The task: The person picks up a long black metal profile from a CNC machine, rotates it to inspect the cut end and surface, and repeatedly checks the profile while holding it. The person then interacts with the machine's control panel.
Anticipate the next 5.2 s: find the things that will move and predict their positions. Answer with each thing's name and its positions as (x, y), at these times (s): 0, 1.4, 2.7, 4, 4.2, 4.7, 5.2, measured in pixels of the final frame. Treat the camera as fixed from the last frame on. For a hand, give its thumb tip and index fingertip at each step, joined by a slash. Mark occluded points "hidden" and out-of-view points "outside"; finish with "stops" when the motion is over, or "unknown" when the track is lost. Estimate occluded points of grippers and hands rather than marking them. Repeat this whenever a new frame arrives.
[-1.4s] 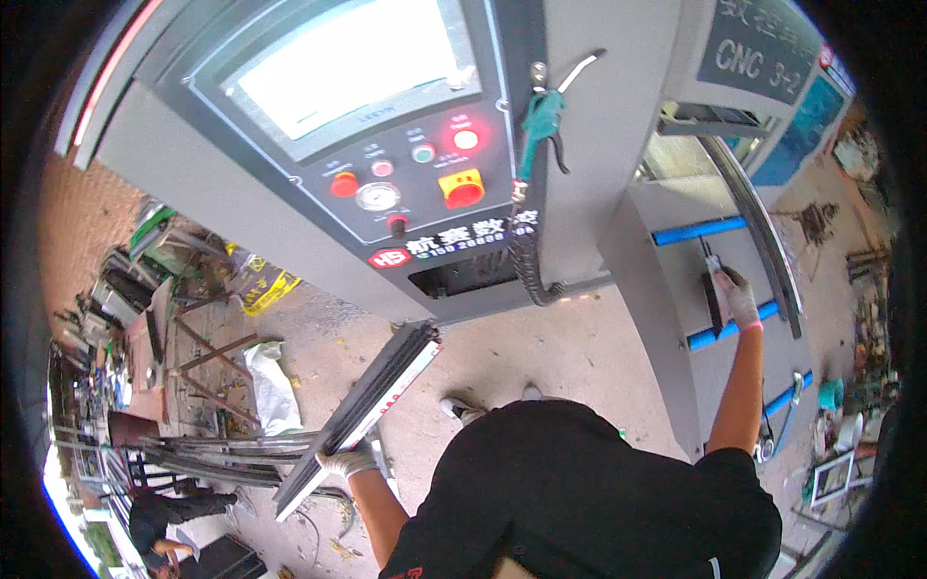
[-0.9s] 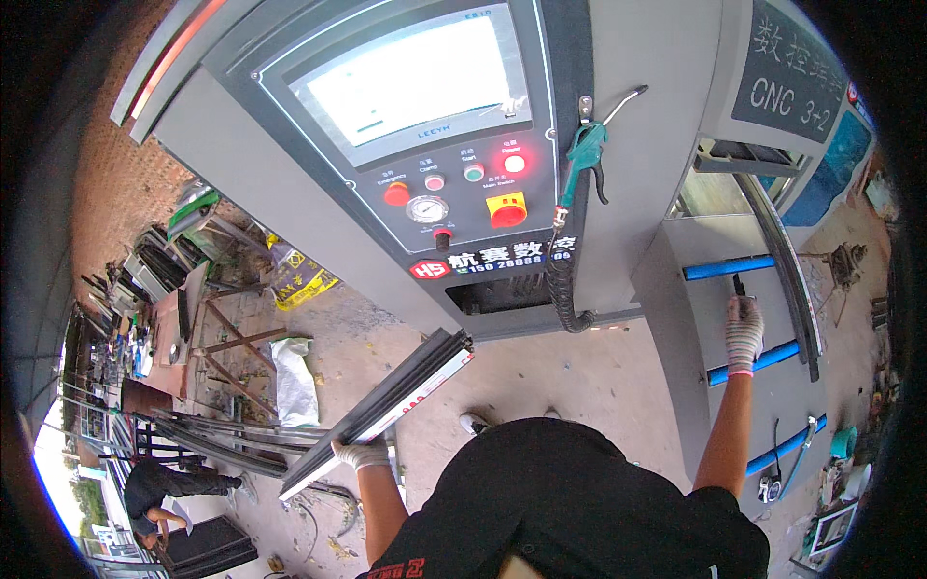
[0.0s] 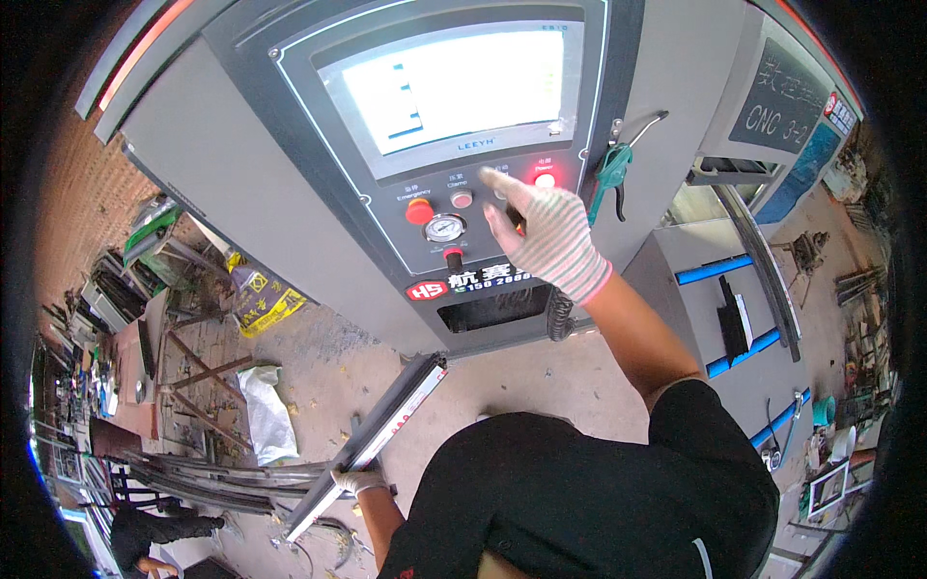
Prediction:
long black metal profile: (371, 441) (367, 441) (368, 441) (364, 450) (367, 447) (379, 442) (411, 454)
left hand: (333, 463)/(340, 445) (331, 456)/(345, 444) (334, 455)/(346, 444) (332, 464)/(342, 451) (332, 468)/(341, 453) (347, 475)/(351, 454) (379, 507)/(380, 475)
right hand: (493, 209)/(488, 173) (472, 154)/(494, 102) (500, 256)/(512, 256) (554, 407)/(558, 405) (560, 406)/(564, 401) (582, 403)/(587, 402) (604, 407)/(608, 406)

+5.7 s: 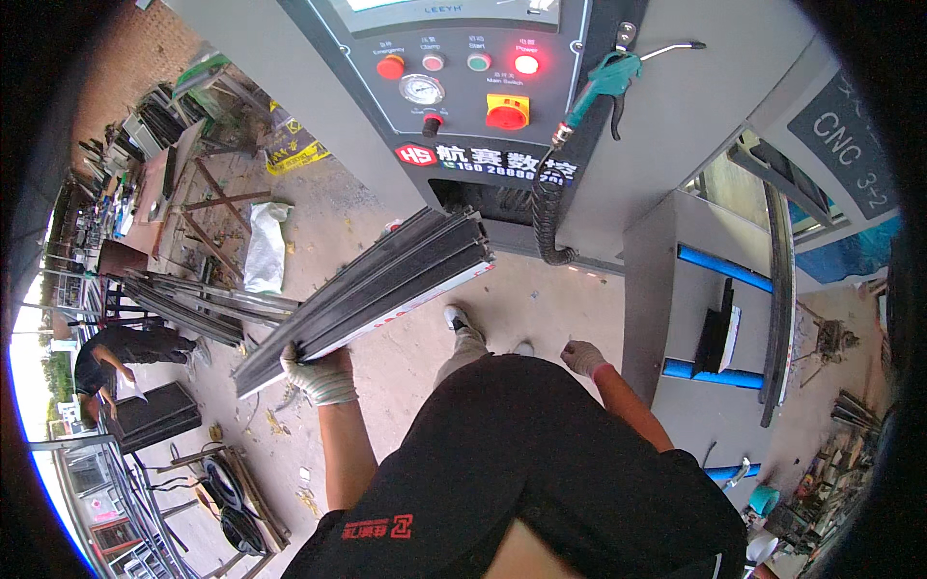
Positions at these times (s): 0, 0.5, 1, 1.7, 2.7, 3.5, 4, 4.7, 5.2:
long black metal profile: (359, 301) (385, 296) (403, 282) (391, 283) (386, 280) (379, 282) (317, 299) (153, 329) (243, 302)
left hand: (286, 344)/(299, 313) (279, 338)/(290, 291) (272, 340)/(275, 285) (262, 352)/(258, 287) (256, 350)/(253, 288) (263, 357)/(251, 287) (277, 324)/(273, 290) (211, 336)/(195, 338) (273, 332)/(266, 331)
right hand: (561, 355)/(566, 355) (567, 355)/(571, 357) (567, 359)/(569, 357) (564, 358)/(568, 356) (563, 358)/(566, 357) (560, 359)/(564, 357) (559, 355)/(563, 352) (524, 269)/(523, 262) (503, 59)/(531, 6)

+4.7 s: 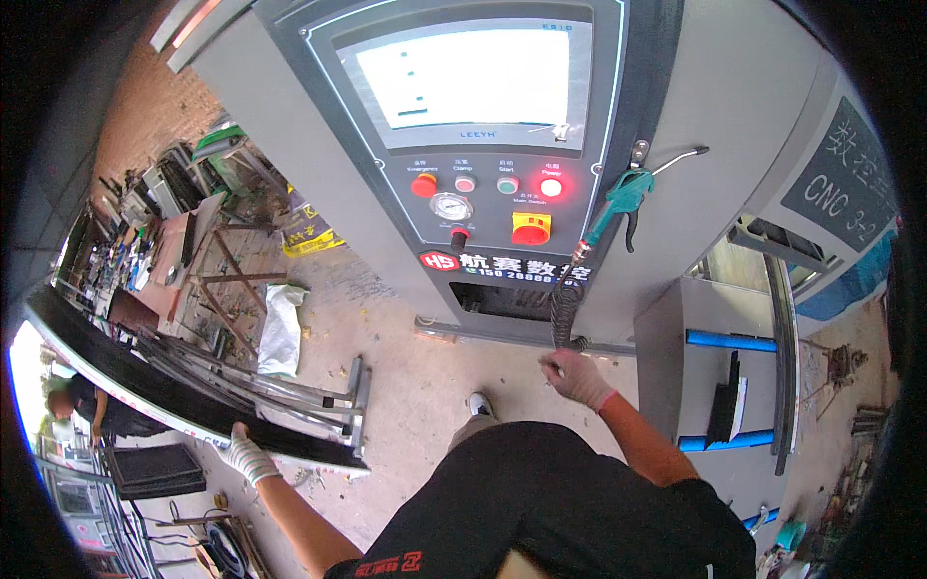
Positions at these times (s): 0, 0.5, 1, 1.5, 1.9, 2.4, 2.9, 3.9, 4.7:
long black metal profile: (177, 405) (265, 388) (286, 383) (290, 383) (297, 377) (296, 375) (292, 366) (294, 370) (298, 377)
left hand: (238, 422)/(220, 420) (295, 421)/(288, 418) (311, 422)/(305, 418) (317, 423)/(310, 418) (321, 422)/(316, 419) (320, 421)/(315, 418) (322, 417)/(319, 416) (322, 411)/(319, 412) (323, 424)/(320, 420)
right hand: (544, 370)/(543, 363) (530, 183)/(555, 127) (532, 177)/(546, 161) (524, 181)/(544, 174) (518, 187)/(539, 181) (523, 184)/(542, 175) (520, 187)/(544, 182) (522, 182)/(546, 177) (493, 187)/(510, 172)

